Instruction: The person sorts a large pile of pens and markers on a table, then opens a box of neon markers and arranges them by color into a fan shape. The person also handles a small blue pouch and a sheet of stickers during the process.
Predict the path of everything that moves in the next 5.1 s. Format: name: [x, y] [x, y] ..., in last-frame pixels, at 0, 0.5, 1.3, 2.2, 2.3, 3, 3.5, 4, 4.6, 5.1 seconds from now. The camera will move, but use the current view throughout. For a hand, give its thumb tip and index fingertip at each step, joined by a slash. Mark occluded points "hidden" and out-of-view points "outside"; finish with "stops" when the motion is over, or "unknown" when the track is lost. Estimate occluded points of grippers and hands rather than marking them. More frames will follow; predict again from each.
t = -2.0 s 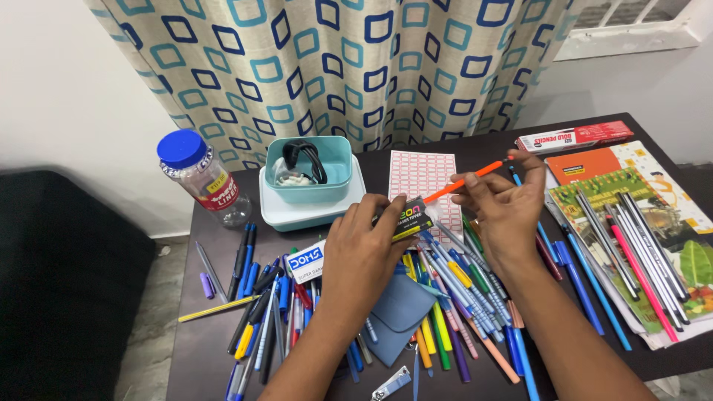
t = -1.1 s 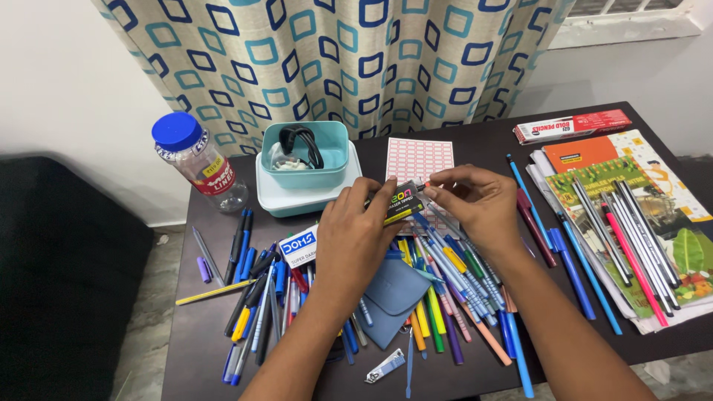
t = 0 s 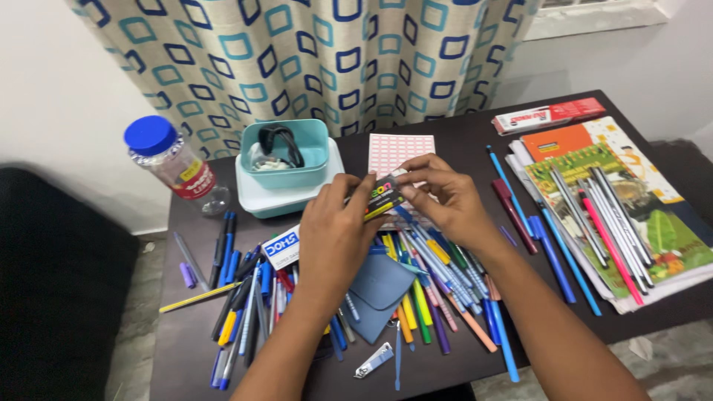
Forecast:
DOMS neon pencil box: [338, 221] [335, 227] [390, 209] [349, 218] [341, 221] [339, 212] stops
neon pink pencil: [612, 247] [612, 247] [606, 229] [515, 159] [473, 145] [430, 145] [402, 167] hidden hidden hidden
left hand: [386, 222]/[374, 175] [389, 223]/[374, 177] [446, 221]/[452, 166] [404, 225]/[399, 173] [398, 221]/[387, 172] [390, 209]/[377, 163] [389, 210]/[376, 165] stops
right hand: [406, 195]/[399, 183] [430, 184]/[419, 176] [599, 242]/[612, 238] [519, 147]/[575, 96] [484, 134]/[535, 87] [431, 149]/[455, 118] [403, 178]/[404, 170] [418, 184]/[397, 177] [481, 259]/[500, 240] [494, 317]/[509, 254]

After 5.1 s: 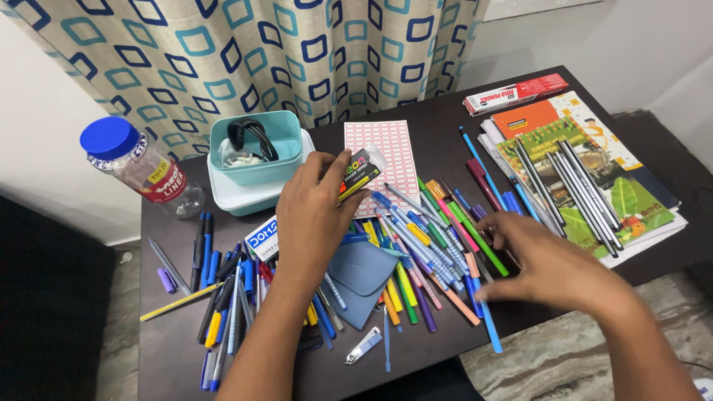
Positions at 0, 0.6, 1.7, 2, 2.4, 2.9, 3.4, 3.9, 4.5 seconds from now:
neon blue pencil: [528, 205] [528, 205] [528, 205] [528, 205] [528, 205] [528, 205] [528, 205] [546, 224] [525, 205]
pink and white sticker sheet: [383, 166] [383, 166] [383, 166] [383, 166] [387, 144] [519, 94] [533, 135] [531, 129] [531, 129]
light blue marker: [487, 315] [502, 271] stops
left hand: [366, 194]/[347, 154] [365, 196]/[347, 155] [365, 190]/[340, 150] [364, 191]/[342, 151] [362, 188]/[337, 146] [362, 184]/[334, 141] [366, 186]/[340, 142] [367, 187]/[343, 143] [370, 190]/[348, 146]
right hand: [477, 290]/[487, 228] [471, 244]/[487, 208] [432, 237]/[441, 229] [423, 172]/[432, 158] [414, 143]/[423, 114] [551, 89]/[574, 70] [558, 135]/[564, 128] [538, 220]/[546, 213] [514, 190]/[526, 184]

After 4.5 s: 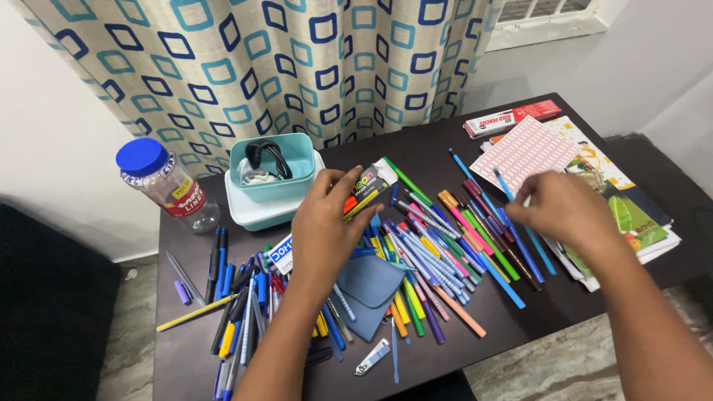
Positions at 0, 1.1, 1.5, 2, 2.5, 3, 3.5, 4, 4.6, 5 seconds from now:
neon blue pencil: [525, 223] [417, 131] [406, 139] [385, 156] hidden hidden hidden hidden hidden hidden
neon blue pencil: [472, 184] [472, 184] [472, 184] [472, 184] [472, 184] [477, 184] [464, 171] [437, 127] [409, 142] [395, 150]
right hand: [514, 210]/[526, 203] [425, 134]/[456, 102] [422, 137]/[431, 117] [394, 163]/[392, 156] [389, 170]/[375, 175] [466, 166]/[480, 166] [445, 145]/[451, 141] [459, 107]/[485, 81] [424, 131]/[435, 120] [417, 139]/[414, 133]

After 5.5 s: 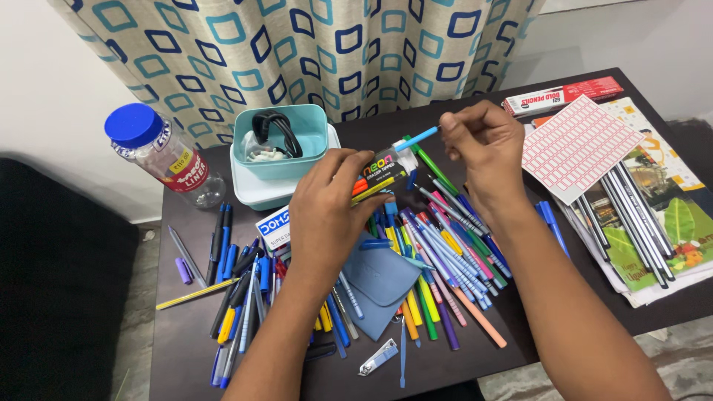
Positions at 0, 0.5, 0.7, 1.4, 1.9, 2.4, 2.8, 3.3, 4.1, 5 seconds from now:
DOMS neon pencil box: [334, 199] [334, 201] [347, 204] [399, 152] [404, 155] [396, 151] [392, 148] [389, 152] [392, 145] [384, 136]
neon blue pencil: [417, 138] [408, 143] [428, 141] [544, 90] [524, 95] [492, 95] [475, 94] hidden hidden hidden
left hand: [389, 200]/[369, 157] [388, 199]/[369, 154] [406, 206]/[386, 157] [385, 185]/[369, 140] [389, 188]/[373, 142] [383, 183]/[361, 141] [380, 181]/[358, 138] [379, 182]/[356, 141] [381, 178]/[356, 139] [370, 172]/[342, 138]
right hand: [445, 117]/[452, 124] [431, 135]/[431, 129] [418, 145]/[415, 146] [597, 68]/[580, 71] [550, 72]/[544, 78] [523, 83]/[524, 90] [504, 89]/[493, 92] [496, 93]/[464, 107] [547, 49]/[515, 65] [480, 201]/[489, 165]

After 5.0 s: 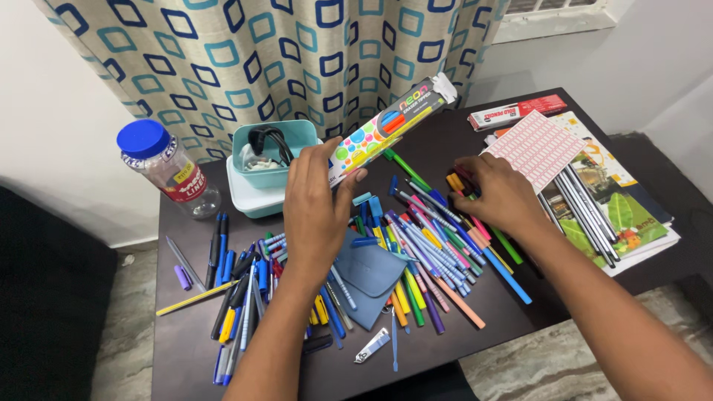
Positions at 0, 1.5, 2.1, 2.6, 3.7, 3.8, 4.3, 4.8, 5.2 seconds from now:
DOMS neon pencil box: [373, 139] [370, 139] [369, 138] [369, 138] [367, 132] [368, 133] [369, 160] [381, 206] [370, 223]
small blue pouch: [368, 281] [368, 281] [368, 281] [366, 263] [457, 181] [454, 181] [468, 156] stops
white and teal pen: hidden [409, 206] [385, 196] stops
left hand: [362, 170]/[337, 142] [361, 168]/[334, 139] [359, 167]/[332, 138] [359, 167]/[332, 138] [354, 163]/[329, 137] [357, 165]/[330, 138] [375, 184]/[351, 148] [388, 192]/[365, 136] [383, 184]/[360, 145]
right hand: [455, 198]/[461, 167] [444, 196]/[445, 191] [373, 271]/[370, 237] [366, 268]/[365, 219] [471, 176]/[482, 156] [456, 161]/[464, 134] [419, 113]/[419, 94] [395, 147]/[404, 137] [383, 163]/[382, 154]

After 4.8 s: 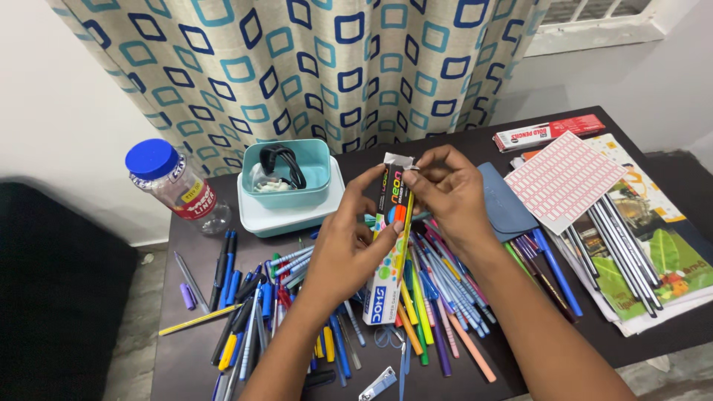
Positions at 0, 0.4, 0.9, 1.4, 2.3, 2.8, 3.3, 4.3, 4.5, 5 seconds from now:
DOMS neon pencil box: [390, 242] [378, 260] [410, 270] [399, 233] [383, 177] [383, 179] [380, 182] [577, 102] [565, 120] [549, 135]
left hand: [398, 229]/[376, 167] [392, 220]/[370, 176] [408, 230]/[382, 192] [412, 230]/[380, 172] [359, 197]/[355, 181] [356, 196]/[351, 181] [354, 198]/[348, 183] [357, 194]/[362, 178] [365, 199]/[369, 185] [370, 204]/[374, 194]
right hand: [408, 177]/[419, 166] [394, 195]/[394, 184] [400, 193]/[400, 185] [424, 164]/[426, 162] [458, 142]/[463, 127] [461, 144]/[453, 137] [463, 144]/[451, 141] [636, 91]/[643, 90] [623, 104]/[632, 110] [580, 126]/[586, 120]

